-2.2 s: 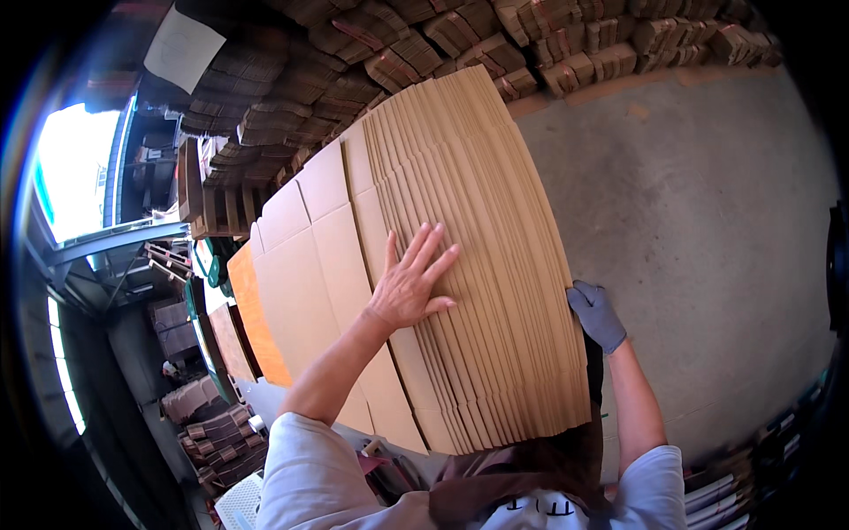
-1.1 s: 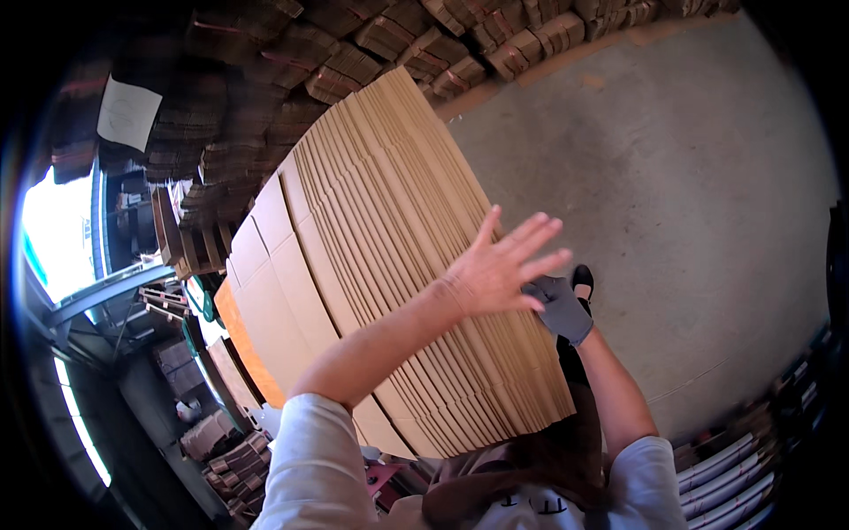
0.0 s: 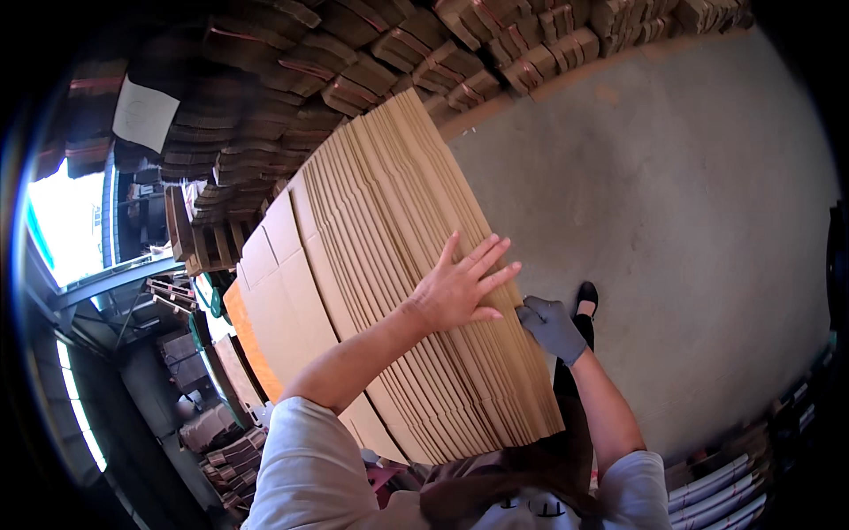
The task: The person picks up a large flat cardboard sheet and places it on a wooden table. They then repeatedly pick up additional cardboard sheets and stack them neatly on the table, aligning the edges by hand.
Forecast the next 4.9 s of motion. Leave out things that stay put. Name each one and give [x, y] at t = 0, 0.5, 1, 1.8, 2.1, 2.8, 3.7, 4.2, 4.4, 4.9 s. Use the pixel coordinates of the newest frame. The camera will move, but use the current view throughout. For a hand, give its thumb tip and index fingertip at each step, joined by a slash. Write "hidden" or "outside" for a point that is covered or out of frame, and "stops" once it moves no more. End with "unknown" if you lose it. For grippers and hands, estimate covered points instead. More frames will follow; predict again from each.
left hand: [496, 323]/[516, 267] [445, 315]/[441, 264] [315, 356]/[296, 343] [322, 356]/[301, 342] [319, 360]/[300, 346] [325, 342]/[303, 327] [463, 332]/[483, 296] [454, 333]/[480, 298] [448, 334]/[475, 299] [436, 337]/[460, 303]
right hand: [518, 314]/[522, 316] [535, 303]/[533, 295] [392, 332]/[390, 279] [363, 334]/[363, 288] [347, 342]/[342, 299] [400, 316]/[409, 263] [504, 288]/[513, 276] [501, 290]/[506, 276] stops

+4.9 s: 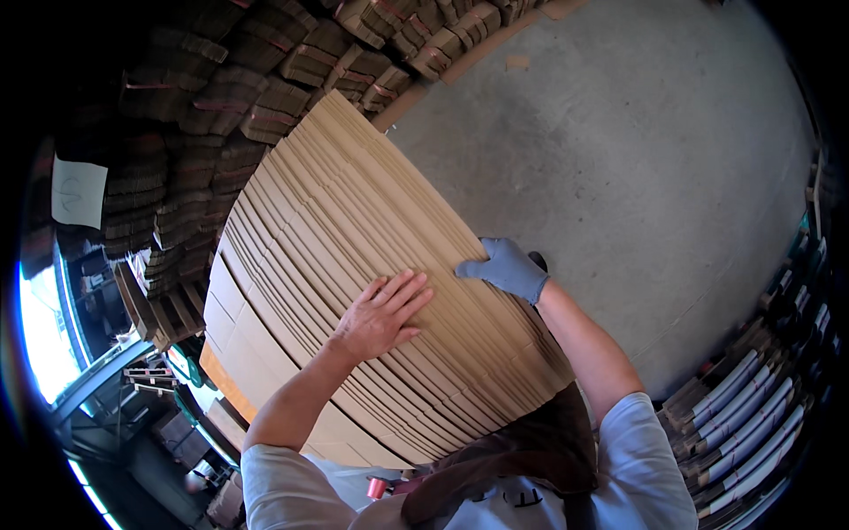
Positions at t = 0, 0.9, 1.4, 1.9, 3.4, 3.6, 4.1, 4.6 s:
left hand: [416, 334]/[429, 293] [436, 302]/[446, 272] [441, 299]/[442, 274] [440, 303]/[439, 277] [428, 305]/[425, 282] [450, 289]/[450, 264] stops
right hand: [458, 269]/[461, 257] [463, 268]/[464, 254] [457, 277]/[473, 243] [455, 279]/[471, 238] [455, 277]/[469, 237] [470, 261]/[469, 257] stops

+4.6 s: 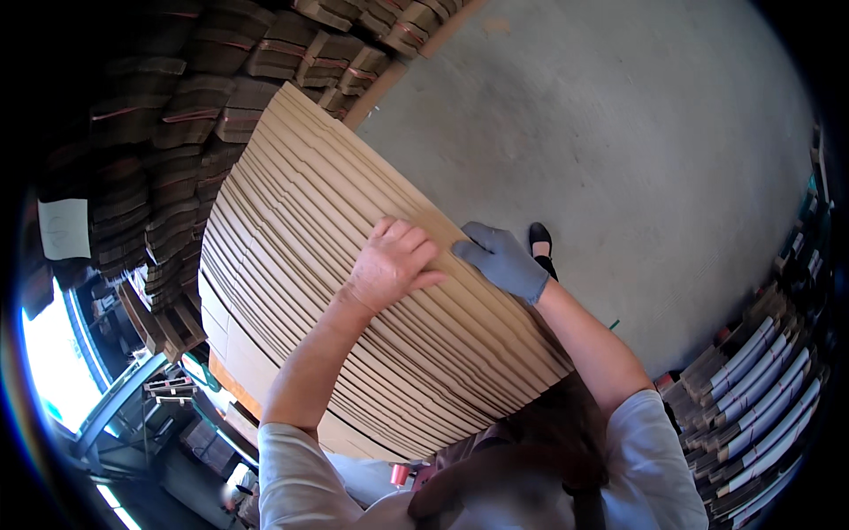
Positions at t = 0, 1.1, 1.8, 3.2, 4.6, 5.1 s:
stack of flat brown cardboard sheets: [342, 285] [330, 283] [341, 285] [346, 280] [318, 324] [326, 319]
left hand: [439, 281]/[431, 254] [469, 269]/[462, 236] [468, 273]/[461, 241] [468, 276]/[457, 246] [378, 310]/[364, 298] [376, 313]/[358, 297]
right hand: [457, 246]/[458, 241] [480, 234]/[486, 244] [481, 236]/[486, 247] [480, 247]/[482, 252] [405, 305]/[397, 264] [399, 310]/[391, 267]

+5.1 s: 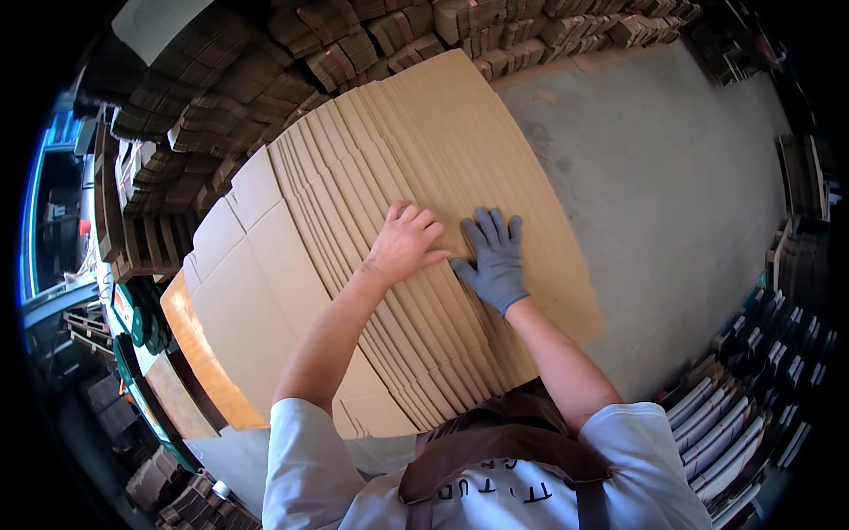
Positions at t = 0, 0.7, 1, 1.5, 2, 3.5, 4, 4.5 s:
stack of flat brown cardboard sheets: [382, 252] [396, 244] [398, 243] [402, 243] [401, 243] [416, 236] [412, 233] [419, 231]
left hand: [445, 254]/[435, 234] [432, 259]/[424, 239] [437, 257]/[435, 235] [440, 263]/[442, 239] [438, 265]/[438, 241] [450, 262]/[451, 235] [469, 256]/[474, 228] [470, 252]/[472, 226]
right hand: [455, 263]/[467, 221] [451, 262]/[464, 221] [456, 255]/[463, 221] [457, 254]/[461, 222] [457, 254]/[463, 222] [476, 242]/[476, 218] [484, 241]/[485, 218] [491, 239]/[490, 216]

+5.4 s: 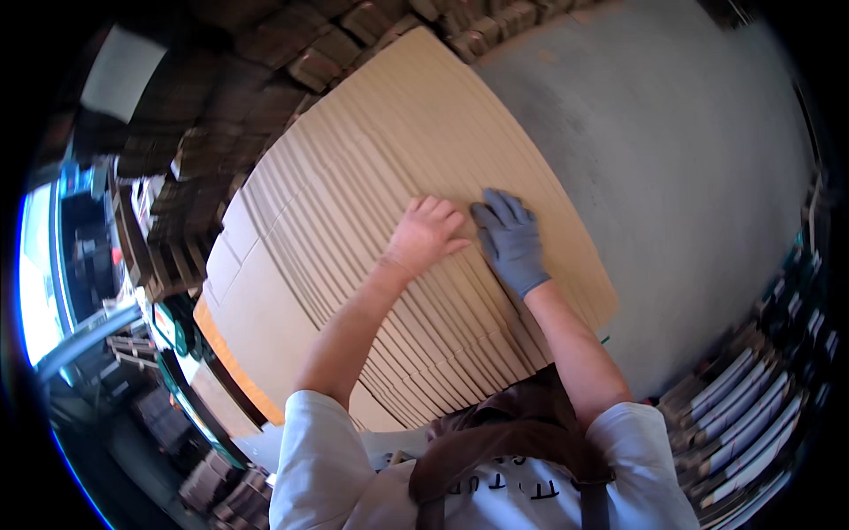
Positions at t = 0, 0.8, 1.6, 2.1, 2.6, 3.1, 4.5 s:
stack of flat brown cardboard sheets: [391, 238] [364, 275] [367, 271] [394, 255] [411, 223] [422, 209] [420, 202]
left hand: [464, 248]/[462, 221] [431, 283]/[409, 260] [426, 275]/[405, 251] [419, 282]/[399, 259] [532, 211]/[533, 194] [553, 205]/[547, 192] [547, 211]/[540, 199]
right hand: [484, 231]/[478, 207] [439, 260]/[444, 222] [440, 263]/[442, 225] [449, 264]/[452, 229] [556, 214]/[554, 224] [558, 224]/[555, 238] [557, 227]/[558, 242]

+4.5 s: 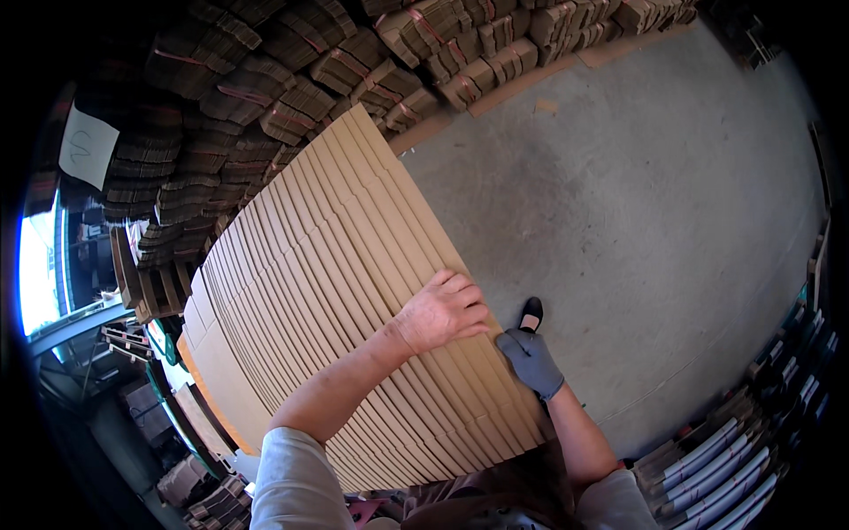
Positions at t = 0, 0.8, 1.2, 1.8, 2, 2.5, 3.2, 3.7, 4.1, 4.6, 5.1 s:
stack of flat brown cardboard sheets: [350, 311] [365, 322] [360, 316] [360, 314] [360, 315] [359, 316] [371, 324] [350, 325] stops
left hand: [483, 331]/[475, 319] [470, 336]/[466, 325] [474, 338]/[468, 329] [475, 340]/[469, 330] [473, 341]/[469, 332] [468, 341]/[465, 331] [467, 340]/[461, 328] [464, 336]/[461, 326] [412, 286]/[415, 269] [405, 283]/[406, 265] [407, 282]/[402, 267]
right hand: [501, 339]/[502, 352] [488, 353]/[486, 347] [493, 354]/[492, 351] [494, 355]/[493, 355] [493, 355]/[492, 354] [493, 353]/[491, 351] [505, 345]/[504, 347] [486, 343]/[512, 309] [475, 387]/[487, 384] stops

